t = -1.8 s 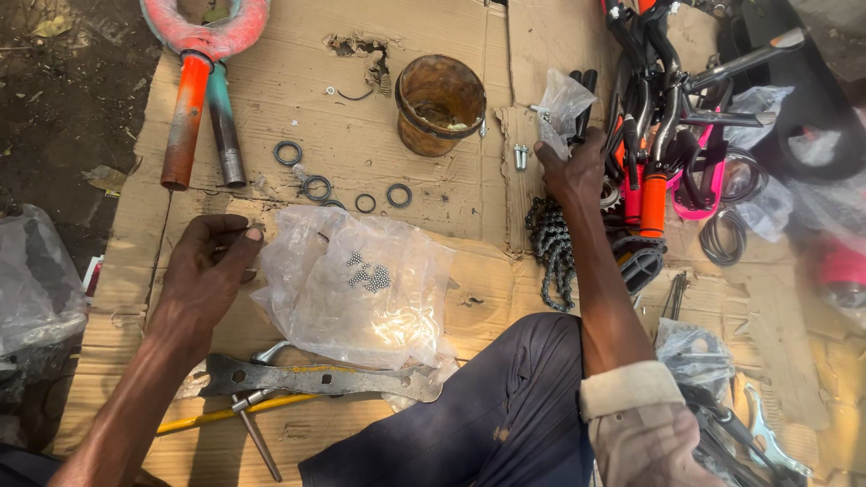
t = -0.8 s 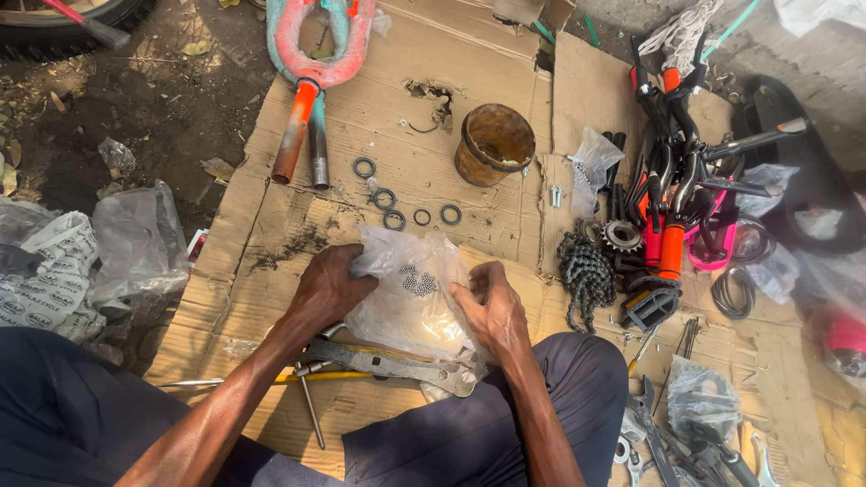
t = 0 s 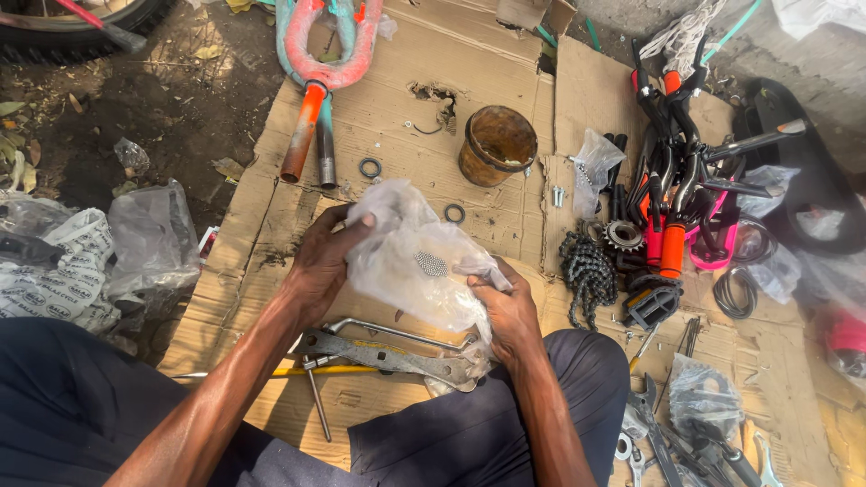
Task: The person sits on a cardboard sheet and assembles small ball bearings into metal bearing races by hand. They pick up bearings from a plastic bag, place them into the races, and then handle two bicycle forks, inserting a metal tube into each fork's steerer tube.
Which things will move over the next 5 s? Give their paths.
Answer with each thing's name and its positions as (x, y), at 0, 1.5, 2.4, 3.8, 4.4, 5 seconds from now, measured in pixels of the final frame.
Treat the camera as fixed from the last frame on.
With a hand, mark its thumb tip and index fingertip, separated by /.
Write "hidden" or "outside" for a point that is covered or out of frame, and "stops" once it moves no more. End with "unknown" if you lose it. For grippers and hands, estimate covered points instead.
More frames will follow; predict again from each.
large clear plastic bag: (419, 264) (378, 257) (440, 247) (115, 171) stops
bunch of small steel ball bearings: (430, 264) (388, 253) hidden (417, 255) (364, 280) (354, 274)
left hand: (368, 220)/(366, 210) (354, 237)/(385, 241) (479, 254)/(401, 241) (198, 192)/(141, 199) (346, 223)/(392, 215) (342, 218)/(386, 212)
right hand: (468, 277)/(467, 255) (427, 256)/(384, 227) (391, 261)/(389, 242) (452, 216)/(430, 198) (435, 227)/(395, 202) (433, 223)/(394, 194)

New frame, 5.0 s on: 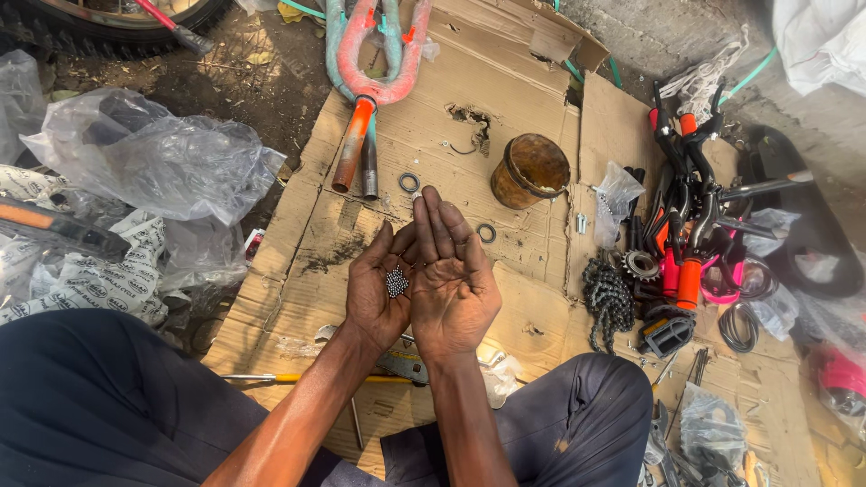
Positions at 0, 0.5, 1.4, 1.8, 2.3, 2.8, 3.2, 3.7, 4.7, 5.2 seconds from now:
bunch of small steel ball bearings: (395, 281) (329, 241) (338, 238) (356, 247) (385, 266) (364, 248) (376, 261) (387, 261) stops
dark metal bearing race: (486, 233) (486, 233) (486, 233) (491, 234) (433, 221) (394, 202) (406, 215) (420, 215) (412, 222) (415, 224)
left hand: (381, 224)/(424, 222) (288, 172)/(346, 155) (310, 164)/(367, 155) (333, 177)/(394, 173) (413, 225)/(438, 207) (374, 196)/(401, 189) (386, 206)/(417, 205) (402, 214)/(427, 205) stops
right hand: (480, 237)/(444, 205) (505, 243)/(490, 217) (456, 277)/(460, 243) (493, 231)/(497, 211) (433, 243)/(454, 177) (423, 294)/(439, 257) (382, 275)/(379, 246) (423, 239)/(427, 227) (391, 277)/(395, 248) (428, 243)/(432, 237)

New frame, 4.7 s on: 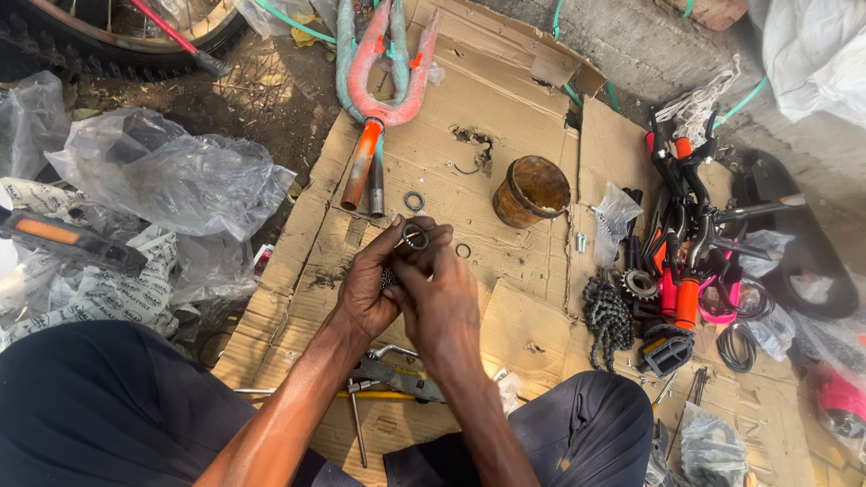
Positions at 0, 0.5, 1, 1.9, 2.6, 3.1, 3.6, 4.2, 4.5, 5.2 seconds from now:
bunch of small steel ball bearings: (387, 277) (389, 282) (392, 282) hidden (396, 287) stops
dark metal bearing race: (415, 238) (418, 240) (423, 250) (417, 242) (426, 251) (417, 242) (417, 247) (421, 254) (424, 256) (422, 249)
left hand: (397, 224)/(426, 226) (400, 225)/(426, 227) (406, 230)/(431, 236) (395, 223)/(429, 231) (408, 232)/(437, 237) (393, 220)/(430, 226) (394, 225)/(430, 236) (400, 225)/(433, 242) (406, 227)/(436, 250) (400, 226)/(437, 235)
right hand: (393, 292)/(397, 264) (430, 260)/(435, 253) (428, 268)/(426, 248) (391, 299)/(391, 273) (424, 268)/(427, 253) (405, 288)/(422, 246) (406, 282)/(410, 269) (427, 272)/(426, 255) (424, 278)/(423, 259) (407, 285)/(426, 255)

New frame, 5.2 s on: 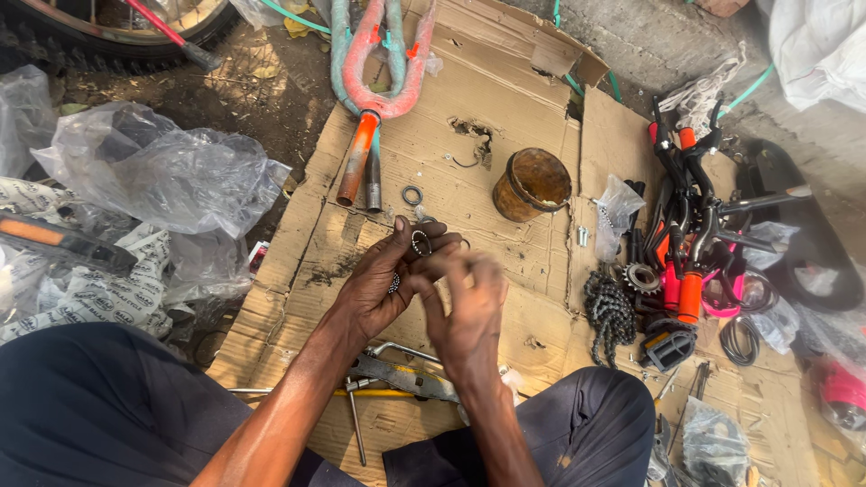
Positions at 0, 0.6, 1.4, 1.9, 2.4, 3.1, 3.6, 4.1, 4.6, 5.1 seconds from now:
right hand: (406, 280)/(425, 250) (423, 264)/(429, 253) (402, 285)/(415, 234) (394, 285)/(394, 269) (420, 264)/(421, 250) (411, 279)/(422, 237) (405, 279)/(439, 215) (393, 290)/(396, 266) (419, 261)/(425, 247) (429, 259)/(438, 234)

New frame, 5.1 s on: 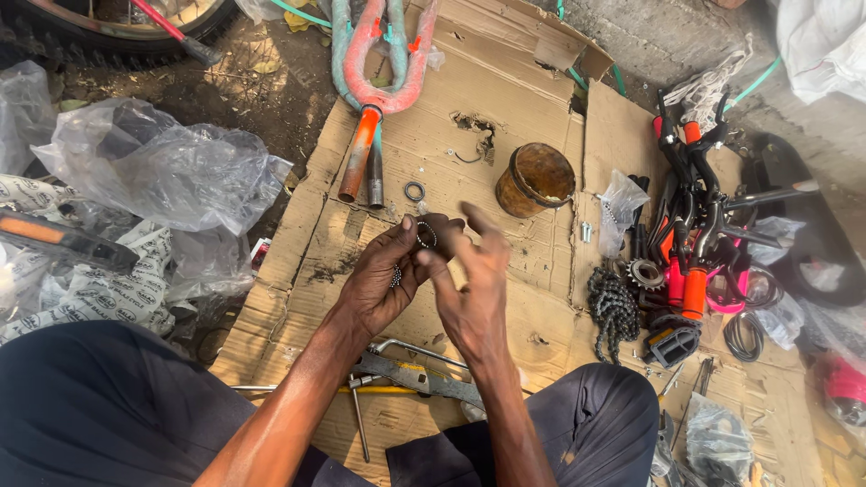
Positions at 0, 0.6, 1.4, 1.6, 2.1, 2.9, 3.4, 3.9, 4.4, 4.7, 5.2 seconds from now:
left hand: (406, 217)/(439, 223) (393, 210)/(434, 208) (388, 210)/(432, 218) (387, 209)/(431, 216) (396, 215)/(432, 218) (403, 219)/(437, 224) (391, 207)/(432, 214) (387, 211)/(430, 216) (389, 212)/(430, 218) (395, 213)/(434, 221) (402, 213)/(435, 221)
right hand: (431, 255)/(440, 230) (493, 242)/(465, 237) (397, 284)/(396, 257) (400, 273)/(402, 254) (426, 252)/(431, 241) (427, 264)/(424, 240) (401, 278)/(412, 248) (401, 279)/(404, 260) (416, 269)/(423, 253) (420, 258)/(421, 242) (417, 274)/(438, 219)

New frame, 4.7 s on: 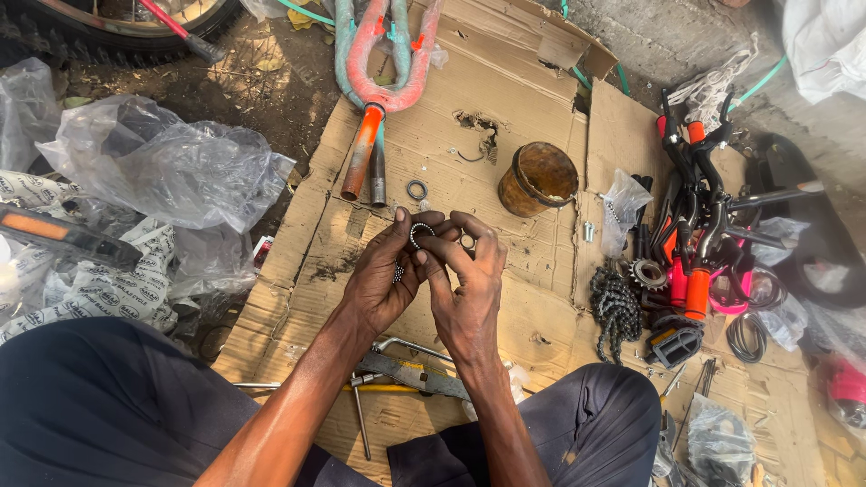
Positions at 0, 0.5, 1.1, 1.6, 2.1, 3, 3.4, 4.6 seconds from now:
bunch of small steel ball bearings: (398, 273) (400, 275) (376, 266) (377, 270) (377, 270) (392, 270) stops
dark metal bearing race: (422, 235) (426, 240) (491, 232) (586, 250) (562, 245) stops
dark metal bearing race: hidden hidden (444, 244) (444, 244) (444, 244) (464, 233) (425, 228) (421, 229)
left hand: (397, 211)/(436, 219) (405, 211)/(437, 220) (345, 199)/(406, 200) (355, 204)/(409, 210) (355, 204)/(409, 209) (407, 219)/(432, 216) (409, 215)/(434, 211) (395, 208)/(430, 214)
right hand: (422, 257)/(423, 240) (419, 272)/(440, 218) (482, 240)/(494, 210) (576, 249)/(604, 234) (549, 246)/(579, 223) (456, 251)/(487, 200) (420, 268)/(440, 232) (409, 266)/(423, 244)

